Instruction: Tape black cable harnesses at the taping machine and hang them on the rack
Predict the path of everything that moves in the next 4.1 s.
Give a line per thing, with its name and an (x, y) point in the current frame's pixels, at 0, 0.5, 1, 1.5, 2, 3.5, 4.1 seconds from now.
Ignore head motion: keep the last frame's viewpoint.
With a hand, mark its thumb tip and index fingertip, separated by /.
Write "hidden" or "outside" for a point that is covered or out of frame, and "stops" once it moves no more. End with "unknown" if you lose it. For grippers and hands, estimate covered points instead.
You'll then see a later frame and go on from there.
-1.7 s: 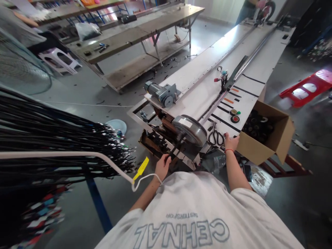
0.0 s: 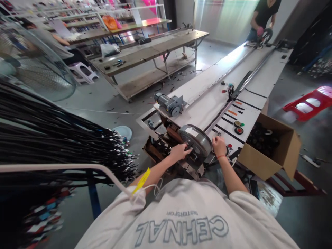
black-handled scissors: hidden (196, 167) (219, 161) (217, 148) stops
black cable harness with connectors: (215, 119) (207, 120) (206, 121) (214, 120) (213, 119) (211, 119) (209, 118)
left hand: (189, 148)/(186, 148) (181, 141)/(178, 137) (181, 142)/(184, 149) (194, 147)/(195, 149) (188, 151)/(188, 149) (181, 150)/(179, 157) (184, 156)/(182, 159)
right hand: (211, 137)/(211, 140) (195, 158)/(188, 171) (216, 157)/(215, 170) (233, 130)/(235, 129) (238, 127)/(241, 126) (188, 150)/(186, 147) (184, 150)/(179, 145)

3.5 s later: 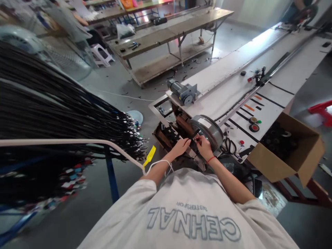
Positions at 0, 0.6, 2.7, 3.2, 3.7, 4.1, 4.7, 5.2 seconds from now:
left hand: (190, 141)/(188, 146) (192, 147)/(190, 149) (170, 163)/(169, 167) (174, 157)/(174, 163) (185, 147)/(186, 151) (189, 144)/(189, 154) (186, 163)/(182, 165) (182, 152)/(181, 157)
right hand: (197, 142)/(196, 138) (194, 141)/(189, 136) unknown

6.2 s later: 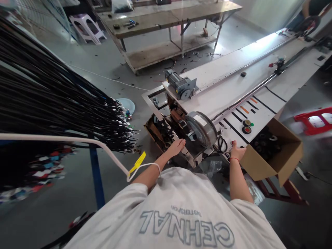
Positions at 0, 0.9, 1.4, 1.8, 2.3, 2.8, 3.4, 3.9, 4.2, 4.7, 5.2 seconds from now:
black cable harness with connectors: (222, 114) (222, 114) (220, 114) (218, 115) (217, 114) (217, 114) (217, 114) (216, 114) (218, 113) (219, 117) (230, 111)
left hand: (186, 140)/(183, 147) (182, 143)/(181, 148) (183, 143)/(181, 145) (180, 142)/(183, 148) (180, 143)/(183, 151) (184, 141)/(184, 148) (183, 144)/(184, 148) (181, 148)/(180, 152) (186, 142)/(185, 143) (186, 138)/(188, 145) (191, 135)/(191, 140)
right hand: (234, 141)/(243, 146) (234, 141)/(243, 146) (234, 141)/(243, 145) (235, 141)/(243, 144) (236, 140)/(243, 145) (235, 141)/(242, 145) (236, 141)/(243, 145) (235, 141)/(241, 145) (235, 141)/(243, 145) (234, 137)/(247, 137) (194, 106)/(196, 116)

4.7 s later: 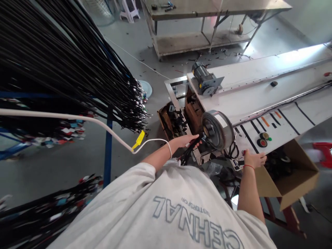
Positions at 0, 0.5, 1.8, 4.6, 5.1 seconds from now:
black-handled scissors: (233, 149) hidden (231, 159) hidden hidden
black cable harness with connectors: (241, 122) (255, 120) (248, 124) (175, 133) (107, 128)
left hand: (199, 135)/(200, 143) (206, 133)/(204, 138) (198, 126)/(197, 125) (169, 128)/(168, 140) (104, 151)/(125, 155)
right hand: (248, 147)/(261, 151) (218, 105)/(216, 116) (226, 153)/(220, 161) unknown

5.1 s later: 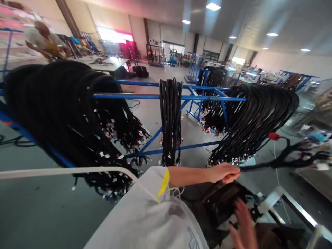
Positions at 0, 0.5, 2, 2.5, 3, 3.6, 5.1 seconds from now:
black cable harness with connectors: (254, 167) (209, 114) hidden hidden hidden hidden hidden
black cable harness with connectors: hidden hidden (152, 103) (165, 148) (177, 180) outside outside
left hand: (242, 167)/(231, 174) (166, 103)/(170, 100) (163, 141)/(165, 141) (146, 129)/(153, 132) (178, 122)/(178, 129) outside (244, 245)/(245, 248)

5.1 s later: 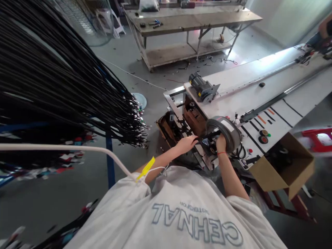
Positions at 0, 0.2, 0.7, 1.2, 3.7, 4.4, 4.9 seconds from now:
black cable harness with connectors: (203, 138) (207, 138) (205, 135) (203, 141) hidden (206, 142) (193, 147)
left hand: (197, 141)/(198, 139) (202, 135)/(203, 137) (202, 136)/(202, 141) (203, 140)/(202, 147) unknown

